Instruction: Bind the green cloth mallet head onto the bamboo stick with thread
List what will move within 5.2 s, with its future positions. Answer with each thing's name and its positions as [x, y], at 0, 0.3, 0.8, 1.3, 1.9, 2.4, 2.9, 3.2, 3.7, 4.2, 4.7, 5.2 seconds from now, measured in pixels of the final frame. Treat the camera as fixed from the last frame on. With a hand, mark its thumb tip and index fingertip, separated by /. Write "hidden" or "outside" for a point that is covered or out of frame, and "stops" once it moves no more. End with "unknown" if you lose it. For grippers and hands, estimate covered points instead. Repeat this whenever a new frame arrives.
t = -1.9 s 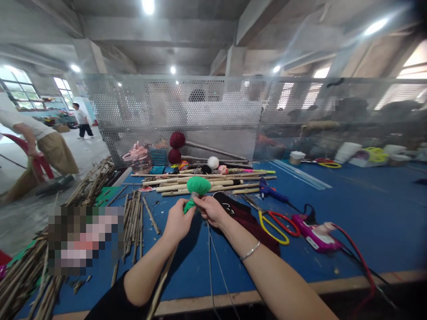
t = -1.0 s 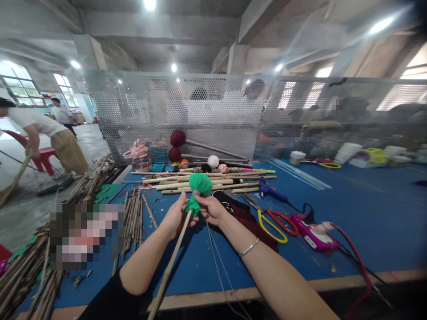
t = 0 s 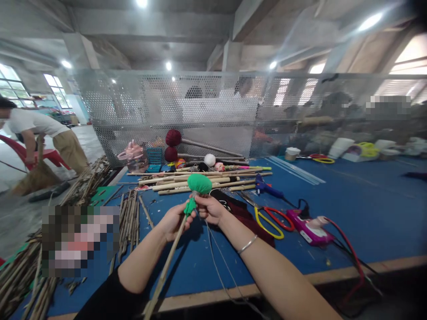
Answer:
bamboo stick mallet with green cloth head: [199, 185] [195, 186] [189, 177] [198, 185] [193, 184] [197, 184] [189, 182] [190, 178] [197, 185] [193, 186] [196, 180] [195, 188]
left hand: [189, 198]/[194, 207] [193, 202]/[187, 202] [188, 195]/[184, 201] [186, 197]/[192, 205] [192, 202]/[187, 200] [191, 199]/[194, 204] [189, 201]/[186, 200] [190, 198]/[186, 198] [189, 202]/[194, 207] [193, 204]/[188, 206] [189, 198]/[188, 202] [191, 202]/[187, 199]

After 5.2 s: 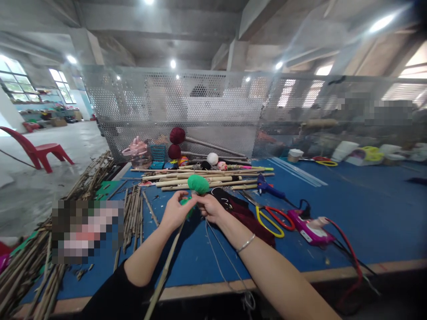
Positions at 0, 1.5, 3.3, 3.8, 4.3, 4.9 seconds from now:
bamboo stick mallet with green cloth head: [198, 185] [195, 182] [167, 174] [174, 177] stops
grey thread: [213, 247] [214, 247] hidden [218, 231] [221, 214] [223, 199]
left hand: [195, 198]/[190, 196] [193, 199]/[188, 201] [171, 185]/[170, 188] [175, 191]/[175, 191] stops

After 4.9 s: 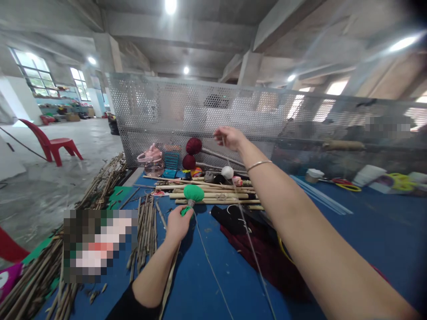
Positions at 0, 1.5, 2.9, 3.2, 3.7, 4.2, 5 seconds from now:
bamboo stick mallet with green cloth head: [193, 193] [222, 194] [227, 200] [224, 204] [219, 194] [223, 201] [227, 198]
grey thread: [244, 222] [240, 270] [240, 278] [238, 278] [240, 273] [237, 269] [240, 275]
left hand: [192, 209]/[191, 207] [219, 214]/[211, 211] [219, 219]/[220, 225] [219, 222]/[211, 216] [216, 217]/[211, 216] [214, 215]/[212, 218] [218, 220]/[215, 222]
right hand: [218, 130]/[219, 135] [221, 212]/[222, 216] [223, 218]/[222, 219] [218, 216]/[222, 222] [224, 215]/[225, 219] [219, 215]/[224, 221] [223, 217]/[221, 218]

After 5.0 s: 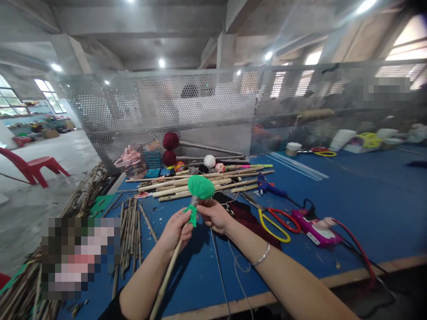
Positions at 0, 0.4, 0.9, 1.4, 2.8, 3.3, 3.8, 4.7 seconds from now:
grey thread: [217, 257] [217, 259] [220, 257] [219, 254] [217, 255] [218, 254] [221, 254] [223, 265]
left hand: [192, 210]/[192, 212] [195, 212]/[190, 209] [192, 210]/[186, 209] [194, 210]/[193, 212] [190, 207]/[186, 211] [190, 208]/[187, 214] [192, 210]/[193, 220] [198, 219]/[197, 207]

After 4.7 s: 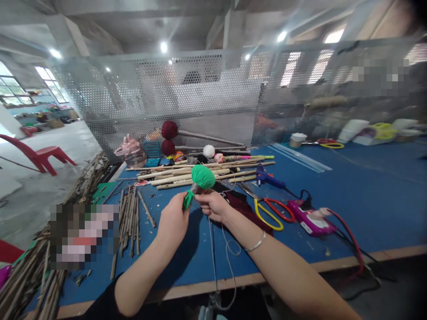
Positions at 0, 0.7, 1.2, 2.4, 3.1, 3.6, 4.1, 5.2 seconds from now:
bamboo stick mallet with green cloth head: [203, 178] [191, 177] [194, 182] [190, 187] [189, 192] [191, 182] [190, 187] [190, 187]
grey thread: [213, 247] [214, 244] [211, 246] [212, 250] [208, 256] [214, 249] [213, 254] [214, 260]
left hand: [192, 205]/[191, 194] [188, 204]/[183, 205] [183, 204]/[182, 200] [188, 209]/[189, 219] [173, 206]/[180, 233] [183, 209]/[182, 210] [185, 211]/[180, 202] [180, 216]/[184, 221]
right hand: [194, 197]/[199, 196] [192, 199]/[193, 202] [189, 203]/[190, 203] [185, 208]/[188, 208] [187, 214]/[183, 213] [190, 204]/[194, 203] [184, 207]/[187, 206] [187, 212]/[182, 207]

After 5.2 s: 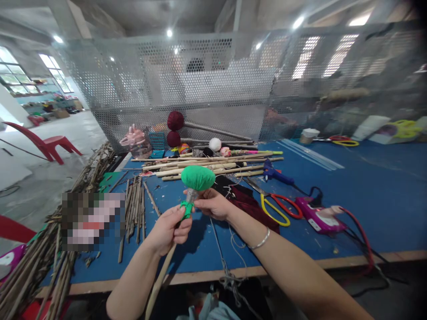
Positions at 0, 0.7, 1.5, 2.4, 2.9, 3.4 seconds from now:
grey thread: [221, 252] [224, 258] [224, 262] [221, 246] [222, 247] [219, 244]

